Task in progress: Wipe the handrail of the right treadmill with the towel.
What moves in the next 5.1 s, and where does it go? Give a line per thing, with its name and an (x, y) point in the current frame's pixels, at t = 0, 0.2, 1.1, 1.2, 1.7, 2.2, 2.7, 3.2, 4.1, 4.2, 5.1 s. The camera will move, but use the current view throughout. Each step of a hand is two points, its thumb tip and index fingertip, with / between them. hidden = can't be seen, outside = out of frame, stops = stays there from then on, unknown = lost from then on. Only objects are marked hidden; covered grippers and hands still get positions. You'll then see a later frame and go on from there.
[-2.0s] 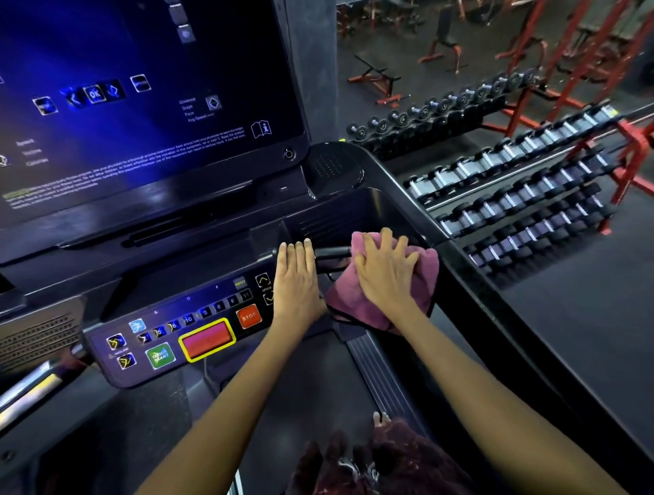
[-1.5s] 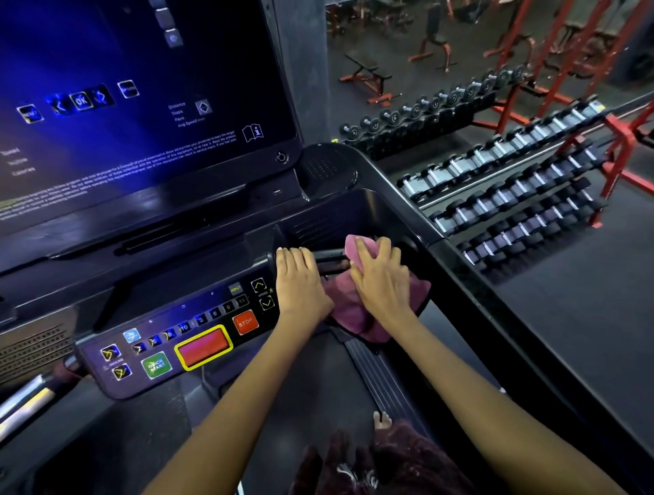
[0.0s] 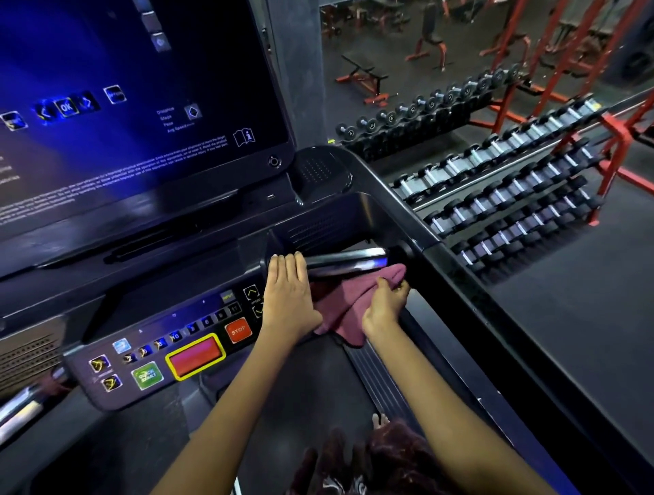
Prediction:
pink towel: (355, 301) (356, 304) (355, 312) (363, 311) (405, 270) (460, 158) (421, 205) (402, 196) (419, 212) (405, 201) (423, 225)
left hand: (320, 301)/(296, 246) (317, 300)/(300, 245) (335, 288)/(294, 243) (340, 278)/(294, 247) (345, 279)/(318, 266) (344, 278)/(318, 266) (350, 256)/(322, 257) (361, 243)/(336, 254) (359, 241)/(339, 254) (358, 243)/(337, 254) (366, 246)/(340, 254)
right hand: (375, 280)/(389, 272) (378, 284)/(375, 275) (379, 283)/(376, 272) (387, 286)/(387, 275) (438, 223)/(427, 200) (437, 85)/(429, 84) (381, 228)/(371, 217) (373, 207)/(365, 196) (391, 228)/(381, 228) (374, 218)/(362, 200) (403, 220)/(398, 201)

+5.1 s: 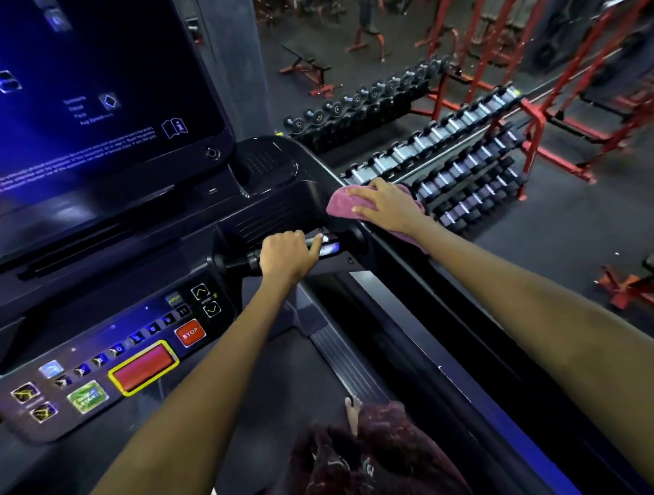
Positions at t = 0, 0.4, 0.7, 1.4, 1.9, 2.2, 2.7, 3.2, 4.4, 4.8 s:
pink towel: (373, 209) (384, 218) (394, 229) (397, 221) (393, 222) (409, 232) (415, 237) (421, 245) (427, 251) (432, 256)
left hand: (320, 234)/(295, 245) (318, 235)/(295, 254) (319, 239)/(296, 257) (318, 234)/(294, 245) (316, 233)/(291, 246) (318, 234)/(294, 247) (317, 233)/(294, 247) (313, 243)/(305, 253) (326, 241)/(310, 248) (326, 237)/(310, 239)
right hand: (353, 206)/(347, 188) (362, 209)/(366, 194) (368, 231)/(360, 209) (369, 211)/(356, 198) (365, 210)/(352, 200) (382, 223)/(365, 212) (389, 226)/(374, 211) (390, 237)/(373, 224) (394, 239)/(382, 220) (403, 240)/(391, 221)

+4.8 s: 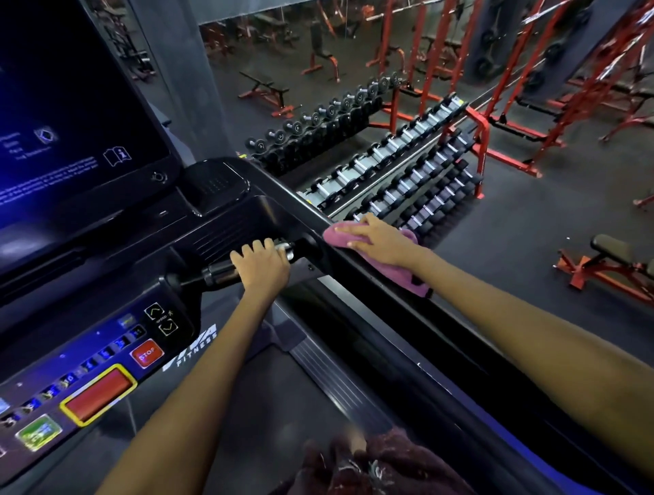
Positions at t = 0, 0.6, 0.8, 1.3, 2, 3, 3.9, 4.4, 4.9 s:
pink towel: (376, 253) (396, 266) (406, 271) (414, 275) (445, 300) (465, 314) (485, 328) (505, 343) (527, 363)
left hand: (278, 246)/(264, 250) (332, 242)/(331, 226) (332, 242)/(333, 224) (341, 243)/(336, 224) (374, 261)/(367, 239) (377, 264)/(382, 253) (418, 285)/(419, 276) (420, 287)/(422, 285) (421, 287)/(421, 286)
right hand: (348, 241)/(336, 225) (368, 264)/(353, 249) (378, 256)/(368, 239) (383, 265)/(372, 245) (413, 286)/(399, 264) (430, 303)/(414, 282) (447, 325)/(432, 302) (471, 344)/(453, 320) (492, 365)/(470, 340)

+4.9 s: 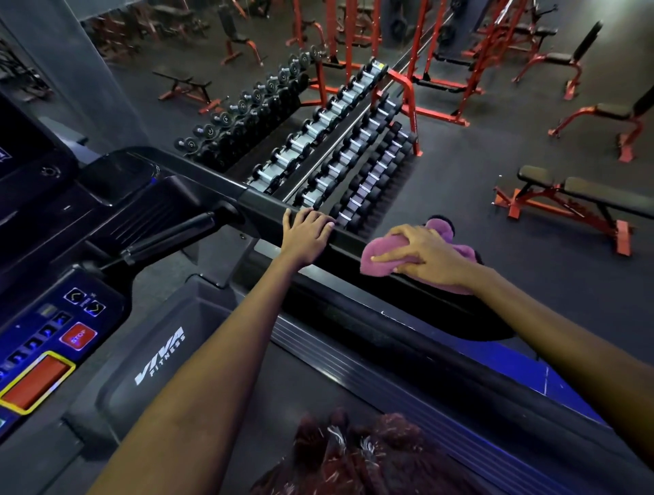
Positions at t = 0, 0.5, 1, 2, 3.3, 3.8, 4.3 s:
pink towel: (419, 256) (441, 263) (458, 274) (486, 289) (524, 326) (522, 326) (505, 347)
left hand: (330, 220)/(334, 221) (342, 226)/(332, 221) (351, 232)/(336, 222) (349, 231)/(336, 223) (365, 241)/(347, 231) (371, 243)/(351, 226) (360, 254)/(352, 230)
right hand: (394, 266)/(374, 251) (418, 276)/(400, 257) (428, 278)/(410, 258) (449, 284)/(435, 264) (480, 301)/(466, 285) (481, 314)/(468, 291) (467, 331)/(477, 300)

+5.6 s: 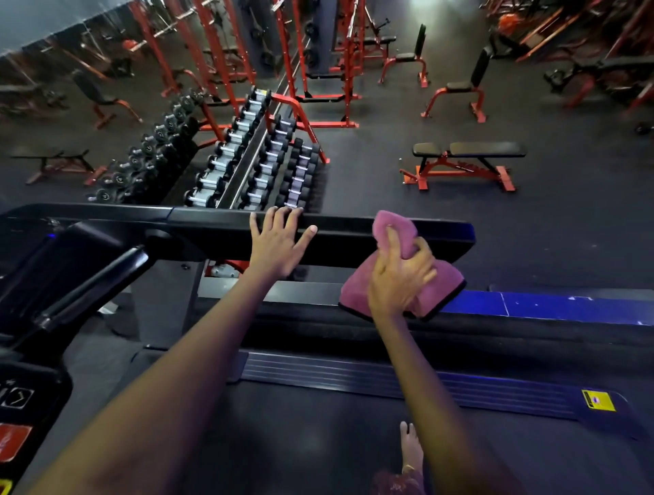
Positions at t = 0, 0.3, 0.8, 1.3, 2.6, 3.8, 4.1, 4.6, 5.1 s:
pink towel: (402, 274) (395, 283) (380, 259) (374, 257) (326, 254) (281, 250) (266, 251) (248, 242) (236, 242)
left hand: (311, 226)/(297, 206) (307, 225)/(299, 205) (305, 222)/(297, 203) (257, 218)/(252, 201) (214, 225)/(211, 203) (146, 272)/(108, 267) (152, 277)/(116, 280) (166, 277)/(128, 279) (167, 278)/(126, 277)
right hand: (385, 240)/(392, 223) (382, 262)/(384, 238) (363, 236)/(343, 218) (343, 242)/(320, 226) (299, 247)/(271, 233) (244, 239)/(230, 233) (228, 244)/(220, 247) (208, 229)/(196, 225) (202, 243)/(193, 244)

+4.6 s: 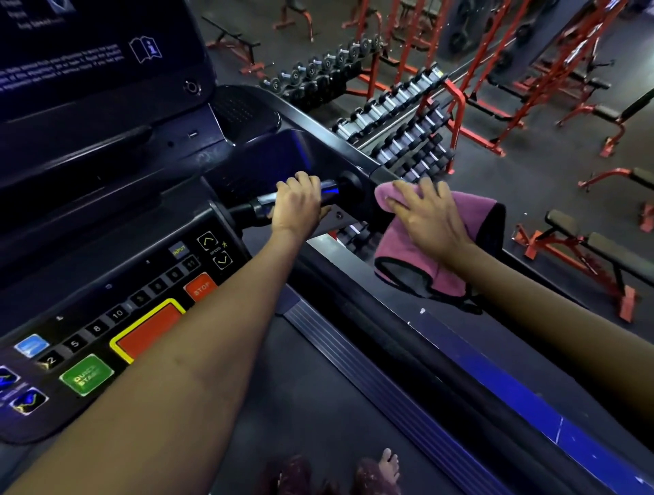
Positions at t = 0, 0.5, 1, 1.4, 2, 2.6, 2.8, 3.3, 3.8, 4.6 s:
pink towel: (437, 242) (420, 232) (424, 217) (423, 221) (411, 190) (379, 169) (378, 178) (368, 171) (362, 161) (336, 147)
left hand: (339, 221)/(310, 204) (337, 221)/(307, 200) (331, 221)/(305, 201) (329, 214)/(301, 199) (329, 209)/(302, 195) (329, 206)/(301, 195) (328, 207)/(301, 195) (330, 205)/(303, 195) (330, 206)/(303, 195) (336, 184)/(305, 193)
right hand: (412, 208)/(397, 195) (391, 214)/(379, 208) (383, 190)/(369, 180) (365, 203)/(375, 171) (365, 174)/(349, 163) (352, 155)/(340, 132) (337, 183)/(329, 146) (347, 160)/(323, 149) (331, 163)/(314, 147) (305, 145)/(290, 134)

